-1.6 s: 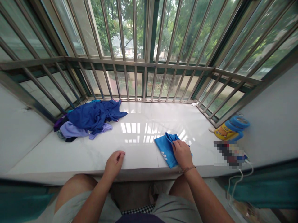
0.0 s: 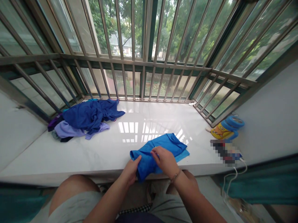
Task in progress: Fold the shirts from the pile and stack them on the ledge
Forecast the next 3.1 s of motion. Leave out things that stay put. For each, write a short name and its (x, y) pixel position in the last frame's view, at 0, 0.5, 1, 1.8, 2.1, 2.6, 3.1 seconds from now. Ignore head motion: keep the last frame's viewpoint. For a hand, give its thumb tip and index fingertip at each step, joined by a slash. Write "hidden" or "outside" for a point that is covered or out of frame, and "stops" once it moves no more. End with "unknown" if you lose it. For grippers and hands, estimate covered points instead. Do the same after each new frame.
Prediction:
light blue shirt: (159, 151) (155, 154) (161, 152) (169, 149) stops
left hand: (143, 153)/(143, 156) (134, 156)/(136, 157) (141, 152)/(148, 158) (147, 163)/(148, 168) (150, 167)/(149, 172) (148, 169)/(148, 174) (144, 164)/(144, 169)
right hand: (153, 152)/(153, 152) (179, 137)/(180, 140) (138, 175)/(141, 159) (179, 136)/(178, 137) (180, 135)/(180, 136) (179, 134)/(180, 137) (170, 142)/(172, 136)

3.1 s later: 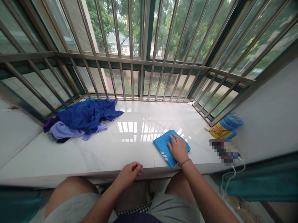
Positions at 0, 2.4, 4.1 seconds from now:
light blue shirt: (169, 147) (191, 135) (191, 135)
navy blue polo shirt: (89, 115) (142, 153) (147, 193)
left hand: (142, 165)/(142, 169) (150, 205)/(153, 202) (130, 181)/(137, 175)
right hand: (169, 142)/(171, 136) (162, 159)/(155, 148) (175, 160)/(168, 160)

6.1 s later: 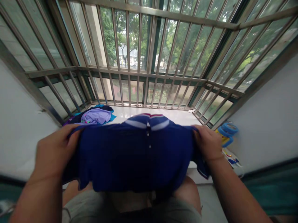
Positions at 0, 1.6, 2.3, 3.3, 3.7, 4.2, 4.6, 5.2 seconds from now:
navy blue polo shirt: (139, 156) (139, 152) (136, 151) (136, 152) (133, 150) stops
left hand: (85, 122)/(84, 118) (134, 151)/(134, 143) (134, 151)/(134, 143) (148, 138)/(146, 137) (162, 129)/(161, 129) (163, 131)/(162, 127) (163, 133)/(162, 126) (168, 155)/(166, 150)
right hand: (192, 130)/(191, 128) (173, 136)/(174, 142) (156, 155)/(155, 146) (170, 150)/(169, 145) (172, 150)/(170, 149) (170, 151)/(169, 148) (170, 151)/(169, 149) (168, 151)/(167, 150)

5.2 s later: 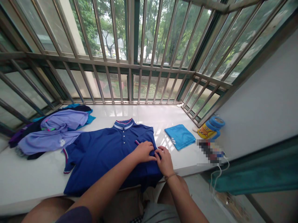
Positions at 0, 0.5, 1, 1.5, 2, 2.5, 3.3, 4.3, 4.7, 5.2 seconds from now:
navy blue polo shirt: (115, 156) (116, 157) (122, 158) (124, 160) (123, 162) (127, 160) (130, 158) (129, 157) (129, 157) (126, 156)
left hand: (156, 158)/(154, 152) (151, 162)/(152, 154) (81, 153)/(74, 151) (100, 160)/(108, 157) (84, 171)/(90, 161) (86, 172)/(92, 165) (94, 173)/(101, 167) (75, 169)/(82, 163) (78, 165)/(81, 165) (90, 158)/(90, 155)
right hand: (156, 153)/(155, 152) (159, 153)/(156, 150) (159, 153)/(156, 151) (159, 153)/(157, 151) (157, 151)/(154, 148) (97, 152)/(98, 145) (108, 141)/(111, 139) (100, 135)/(99, 131) (98, 134)/(94, 130) (86, 186)/(85, 170)

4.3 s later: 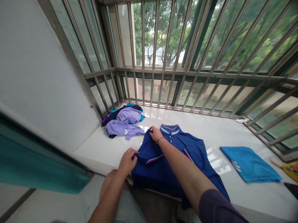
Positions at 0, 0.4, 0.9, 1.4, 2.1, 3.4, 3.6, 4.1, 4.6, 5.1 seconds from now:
left hand: (135, 156)/(139, 154) (137, 154)/(138, 155) (144, 152)/(144, 149) (155, 143)/(151, 134) (160, 134)/(157, 134) (163, 141)/(167, 141) (162, 142)/(166, 141) (150, 137)/(153, 138) (146, 137)/(149, 136) (148, 121)/(149, 120)
right hand: (150, 133)/(149, 130) (149, 132)/(146, 128) (144, 175)/(142, 160) (182, 158)/(184, 149) (185, 149)/(185, 145) (183, 149)/(183, 143) (180, 159)/(176, 146) (184, 153)/(179, 151) (207, 148)/(200, 143) (211, 131)/(206, 131)

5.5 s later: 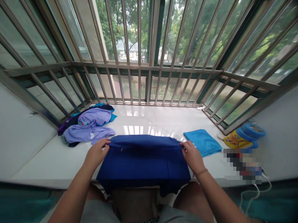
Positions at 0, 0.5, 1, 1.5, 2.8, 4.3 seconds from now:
left hand: (108, 145)/(111, 142) (112, 153)/(116, 150) (129, 145)/(126, 137) (128, 136)/(127, 131) (128, 135)/(127, 130) (123, 132)/(123, 127)
right hand: (183, 146)/(179, 144) (181, 156)/(177, 151) (162, 145)/(165, 137) (164, 139)/(164, 132) (184, 156)/(185, 155) (167, 137)/(166, 130)

